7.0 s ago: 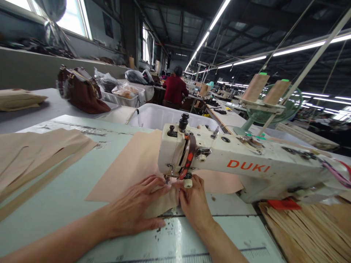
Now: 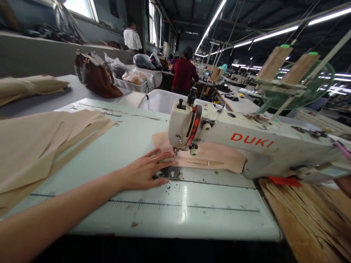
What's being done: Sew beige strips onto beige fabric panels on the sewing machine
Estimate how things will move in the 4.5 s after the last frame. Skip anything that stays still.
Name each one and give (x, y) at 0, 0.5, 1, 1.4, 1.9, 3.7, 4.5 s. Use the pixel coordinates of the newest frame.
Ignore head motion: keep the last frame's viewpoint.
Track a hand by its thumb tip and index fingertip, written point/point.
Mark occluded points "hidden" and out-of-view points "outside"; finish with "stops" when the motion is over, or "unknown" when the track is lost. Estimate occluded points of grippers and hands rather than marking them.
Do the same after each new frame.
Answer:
beige fabric panel with sewn zipper: (203, 156) (203, 156) (202, 155) (204, 152) (205, 156) (208, 200) (210, 207)
left hand: (168, 181)/(179, 162) (168, 181)/(178, 163) (167, 177)/(178, 164) (167, 172)/(178, 159) (168, 166)/(180, 162) unknown

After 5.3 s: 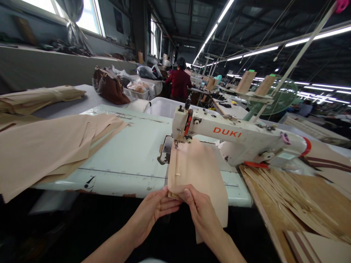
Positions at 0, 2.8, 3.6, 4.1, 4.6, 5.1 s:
beige fabric panel with sewn zipper: (196, 175) (194, 160) (194, 170) (194, 169) (192, 167) (195, 154)
left hand: (170, 188)/(180, 193) (171, 164)/(180, 152) (168, 169)/(177, 169) (169, 166)/(178, 165) (166, 171)/(179, 167) (168, 163)/(181, 160)
right hand: (185, 190)/(180, 201) (179, 166)/(174, 172) (178, 157)/(176, 155) (180, 153)/(180, 152) unknown

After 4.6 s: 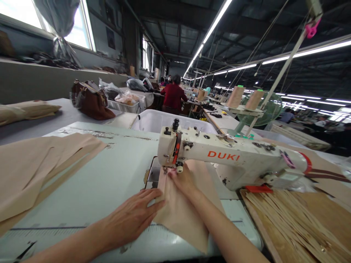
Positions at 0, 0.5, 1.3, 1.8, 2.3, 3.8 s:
beige fabric panel with sewn zipper: (185, 203) (189, 182) (191, 177) (189, 179) (183, 189) (176, 213)
left hand: (151, 213)/(168, 205) (154, 200)/(170, 193) (157, 186)/(171, 178) (160, 186)/(171, 178) (158, 185)/(169, 180) (157, 187)/(166, 177)

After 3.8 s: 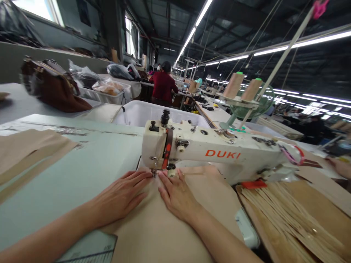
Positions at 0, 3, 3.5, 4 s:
rectangular beige fabric panel: hidden (186, 213) (193, 224) (205, 243)
beige zipper strip: hidden hidden (287, 215) (183, 242)
right hand: (164, 189)/(162, 173) (236, 210)/(231, 199) (284, 214)/(282, 216) (188, 222)/(192, 218)

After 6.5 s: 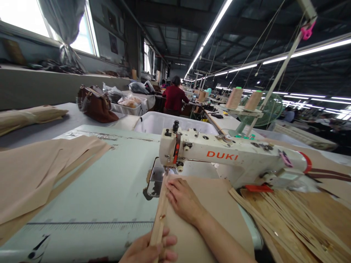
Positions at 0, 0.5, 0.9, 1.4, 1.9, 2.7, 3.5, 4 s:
rectangular beige fabric panel: (206, 219) (207, 220) (198, 198) (201, 205) (216, 220) (212, 218) (209, 217) (210, 210)
beige fabric panel with slit: (38, 172) (38, 172) outside outside (144, 220) (145, 212) (134, 223) (137, 210)
right hand: (168, 194)/(164, 185) (166, 201)/(164, 185) (166, 205)/(163, 188) (166, 203)/(163, 188) (167, 207)/(163, 188) (173, 210)/(162, 196) (171, 206)/(162, 189) (179, 185)/(172, 179)

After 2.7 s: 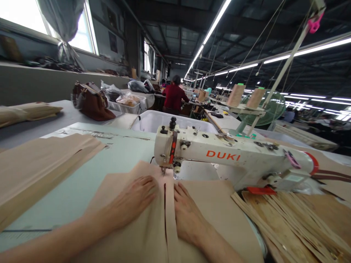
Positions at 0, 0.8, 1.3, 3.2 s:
rectangular beige fabric panel: (211, 223) (209, 222) (210, 214) (209, 223)
beige zipper strip: hidden (159, 225) (162, 223) (166, 210)
beige fabric panel with slit: (134, 219) (123, 233) (125, 220) (118, 227)
left hand: (157, 192)/(159, 185) (151, 198)/(162, 186) (156, 209)/(163, 187) outside/(155, 259)
right hand: (169, 213)/(157, 198) (167, 209)/(158, 191) (176, 186)/(169, 180) outside

